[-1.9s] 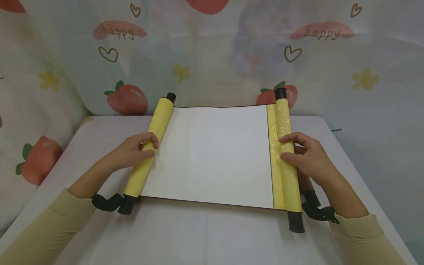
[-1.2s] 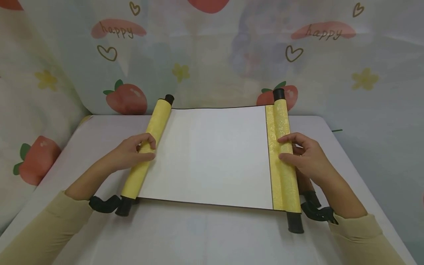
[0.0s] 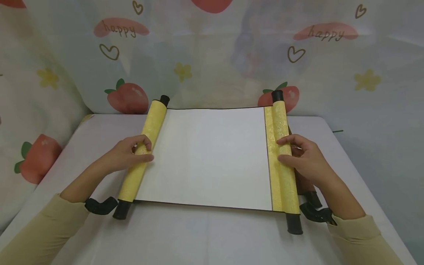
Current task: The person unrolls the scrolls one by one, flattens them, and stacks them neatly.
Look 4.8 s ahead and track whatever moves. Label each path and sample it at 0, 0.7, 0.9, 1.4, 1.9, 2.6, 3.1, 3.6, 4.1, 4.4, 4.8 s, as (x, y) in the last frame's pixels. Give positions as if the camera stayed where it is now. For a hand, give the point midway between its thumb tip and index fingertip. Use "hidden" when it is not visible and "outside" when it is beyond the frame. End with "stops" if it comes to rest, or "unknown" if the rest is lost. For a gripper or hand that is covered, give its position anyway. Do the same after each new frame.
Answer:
left hand: (159, 154) (157, 153) (157, 153) (157, 154) (155, 155) (156, 155) (153, 151) (148, 149) (143, 145) (144, 146) (146, 149)

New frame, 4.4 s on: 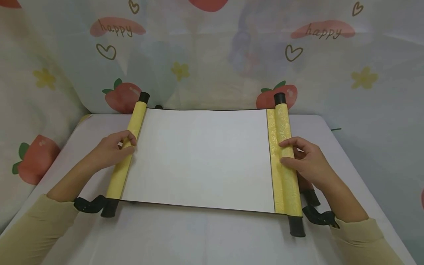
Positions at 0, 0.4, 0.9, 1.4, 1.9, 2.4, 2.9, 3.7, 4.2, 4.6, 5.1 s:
left hand: (142, 147) (144, 150) (140, 149) (140, 147) (142, 149) (137, 147) (134, 146) (131, 147) (129, 146) (129, 146) (134, 146)

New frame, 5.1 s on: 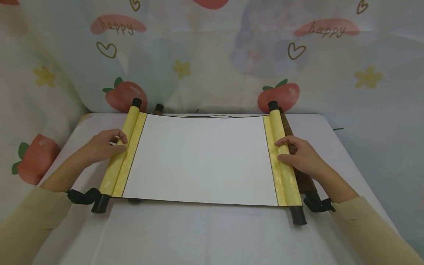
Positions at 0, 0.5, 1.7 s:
right hand: (283, 150) (280, 144) (275, 144)

